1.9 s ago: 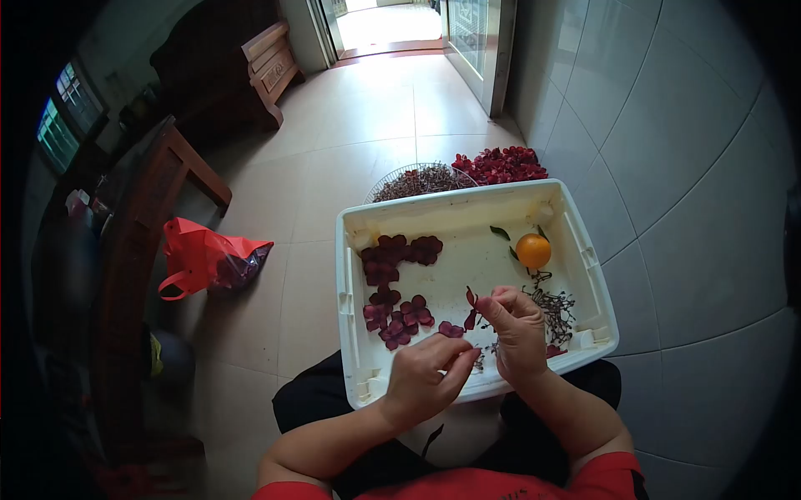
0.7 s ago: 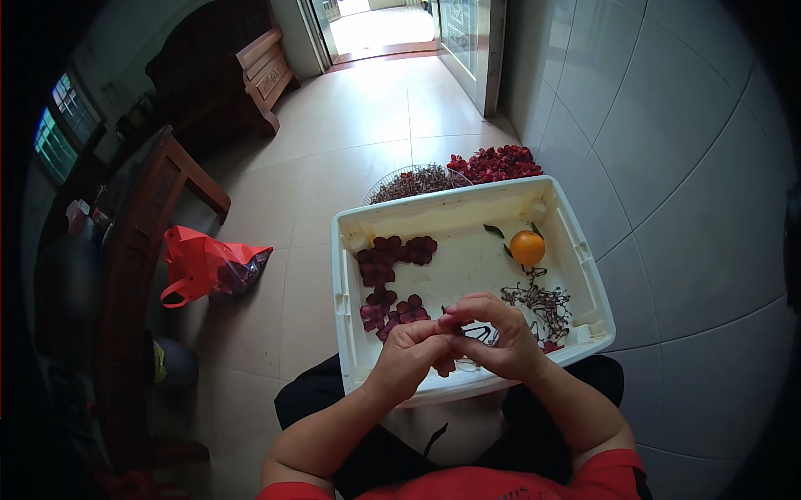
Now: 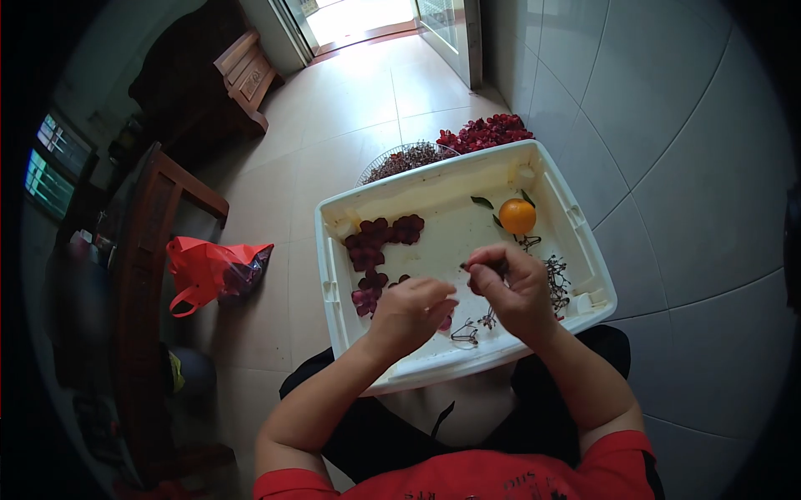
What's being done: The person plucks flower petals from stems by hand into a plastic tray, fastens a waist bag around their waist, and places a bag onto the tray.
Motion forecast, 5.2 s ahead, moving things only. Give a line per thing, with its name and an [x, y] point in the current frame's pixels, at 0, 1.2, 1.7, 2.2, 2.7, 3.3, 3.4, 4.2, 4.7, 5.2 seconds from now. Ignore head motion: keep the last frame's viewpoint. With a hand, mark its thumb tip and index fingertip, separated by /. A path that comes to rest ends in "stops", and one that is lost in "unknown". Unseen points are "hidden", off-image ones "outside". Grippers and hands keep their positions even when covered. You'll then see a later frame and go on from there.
dark branched stem with red petals: [479, 272] [501, 317] [496, 311] [501, 313] [511, 303] [470, 316] [470, 317] [468, 317] [482, 318] [485, 315]
purple-red flower petal piece: [444, 321] [456, 299] [463, 323] [476, 334] [482, 317] hidden hidden hidden hidden hidden
left hand: [448, 305]/[451, 299] [434, 309]/[437, 293] [446, 321]/[450, 286] [460, 316]/[464, 291] [434, 298]/[440, 294] [454, 317]/[462, 317] [453, 318]/[461, 317] [459, 329]/[464, 323] [472, 337]/[481, 325] [488, 343]/[484, 324]
right hand: [473, 278]/[467, 272] [491, 327]/[490, 326] [486, 326]/[483, 323] [490, 321]/[486, 322] [498, 315]/[495, 314] [482, 322]/[481, 323] [483, 322]/[482, 323] [478, 319]/[481, 317] stops

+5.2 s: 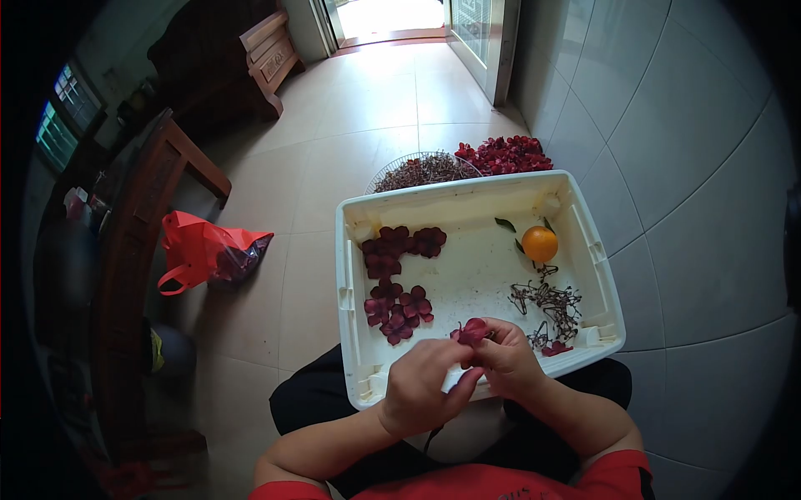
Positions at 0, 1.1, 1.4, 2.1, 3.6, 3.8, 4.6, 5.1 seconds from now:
dark branched stem with red petals: [472, 335] [451, 340] [450, 342] [448, 341] [456, 348] [457, 347] [457, 350] [462, 344]
left hand: [472, 363]/[471, 344] [427, 331]/[442, 328] [422, 331]/[430, 321] [432, 340]/[439, 346] [445, 352]/[454, 354] [444, 350]/[453, 353] [448, 355]/[457, 355] [452, 368]/[457, 352]
right hand: [469, 341]/[462, 338] [461, 339]/[460, 342] [460, 338]/[459, 339] [465, 354]/[466, 357] unknown

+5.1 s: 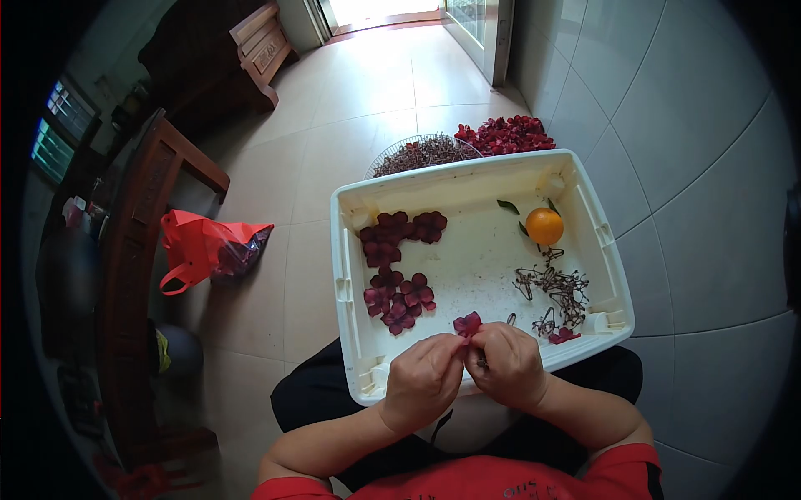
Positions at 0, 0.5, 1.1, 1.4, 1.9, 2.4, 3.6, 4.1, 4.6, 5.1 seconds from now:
dark branched stem with red petals: [468, 331] [474, 330] [480, 334] [477, 335] [471, 335] [463, 331] [451, 316] stops
left hand: [459, 356]/[464, 340] [470, 354]/[476, 343] [479, 363]/[489, 343] [470, 360]/[482, 345] [459, 356]/[465, 345] [454, 344]/[458, 334] [436, 322]/[443, 314] [442, 326]/[446, 323] stops
right hand: [475, 342]/[477, 343] [482, 347]/[482, 341] [486, 345]/[477, 342] [481, 349]/[470, 345] [471, 352]/[464, 352] [462, 341]/[455, 338] [455, 316]/[445, 317] [454, 321]/[447, 317] [456, 331]/[448, 327] [459, 332]/[453, 327]

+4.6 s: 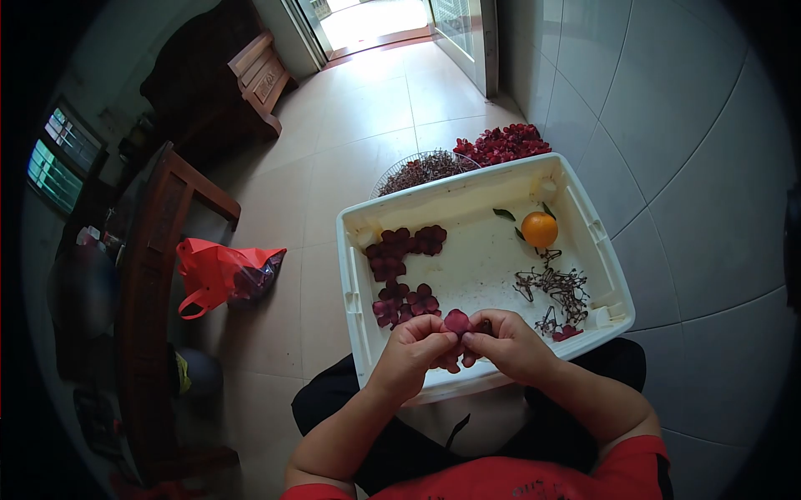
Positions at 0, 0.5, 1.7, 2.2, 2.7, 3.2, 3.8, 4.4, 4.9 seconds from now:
dark branched stem with red petals: [458, 331] [458, 334] [464, 332] [465, 333] [466, 320] [463, 320] [468, 326] [462, 317] [464, 316]
left hand: [451, 335]/[453, 337] [451, 337]/[452, 340] [460, 332]/[461, 335] [461, 333]/[465, 335] [456, 327]/[459, 323] [446, 316]/[455, 310] [460, 330]/[467, 317] [454, 326]/[456, 309] [457, 336]/[461, 328]
right hand: [464, 343]/[457, 339] [468, 343]/[462, 339] [472, 334]/[468, 334] [472, 332]/[467, 331] [476, 326]/[475, 311] [468, 329]/[466, 299] [472, 324]/[466, 303] [476, 321]/[467, 293] [470, 322]/[470, 287]

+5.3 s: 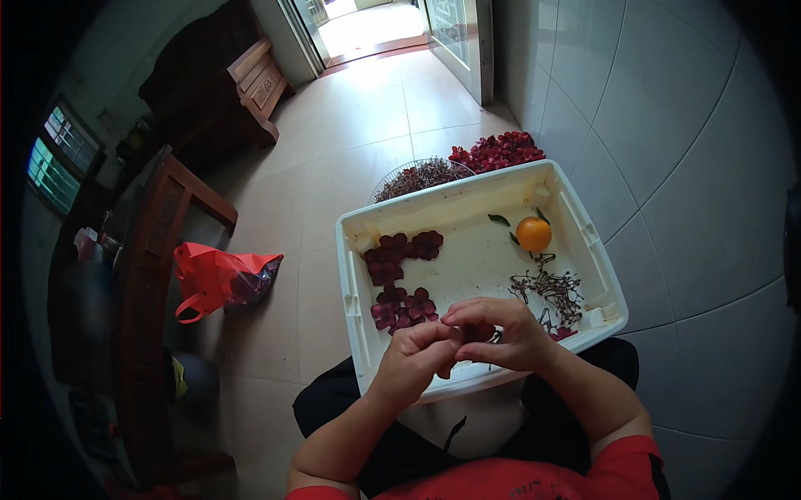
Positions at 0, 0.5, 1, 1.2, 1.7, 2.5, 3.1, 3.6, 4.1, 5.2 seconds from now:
dark branched stem with red petals: [466, 331] [464, 338] [456, 322] [447, 320] [462, 341] [457, 341] [456, 339] [452, 336] [441, 336] [443, 328]
left hand: [456, 345]/[464, 347] [456, 339]/[462, 338] [449, 336]/[450, 318] [448, 335]/[447, 308] [453, 343]/[458, 332] [451, 337]/[461, 341] [452, 349]/[457, 348] [453, 346]/[458, 344] [441, 343]/[448, 340] [434, 320]/[442, 319]
right hand: [458, 353]/[448, 326] [470, 344]/[466, 336] [473, 339]/[471, 337] [484, 330]/[483, 329] [477, 337]/[476, 339] [475, 346]/[474, 344] [469, 346]/[470, 346] [468, 345]/[468, 344] [453, 346]/[454, 344] [451, 327]/[450, 330]

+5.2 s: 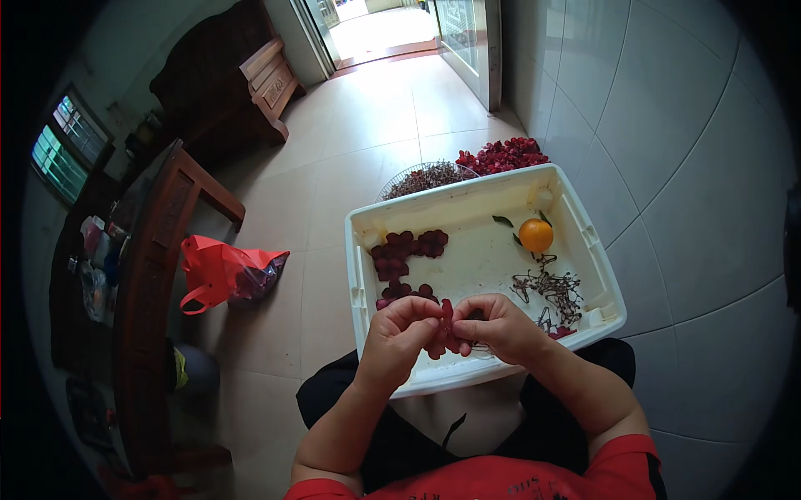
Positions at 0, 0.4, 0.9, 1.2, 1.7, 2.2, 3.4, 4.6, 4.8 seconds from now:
dark branched stem with red petals: [446, 327] [455, 323] [458, 329] [449, 309] [456, 313] [458, 324] [460, 327] [458, 312] [447, 308]
left hand: [437, 320]/[445, 318] [446, 331]/[450, 324] [446, 334]/[448, 327] [443, 320]/[442, 311] [447, 320]/[445, 312] [450, 326]/[452, 321] [450, 331]/[453, 324] [446, 328]/[449, 319] [444, 326]/[444, 317]
right hand: [455, 327]/[453, 330] [457, 325]/[454, 328] [459, 330]/[454, 333] [456, 314]/[448, 315] [456, 316]/[453, 321] [458, 319]/[454, 326] [459, 324]/[454, 329] [470, 296]/[449, 303] [466, 302]/[454, 295]

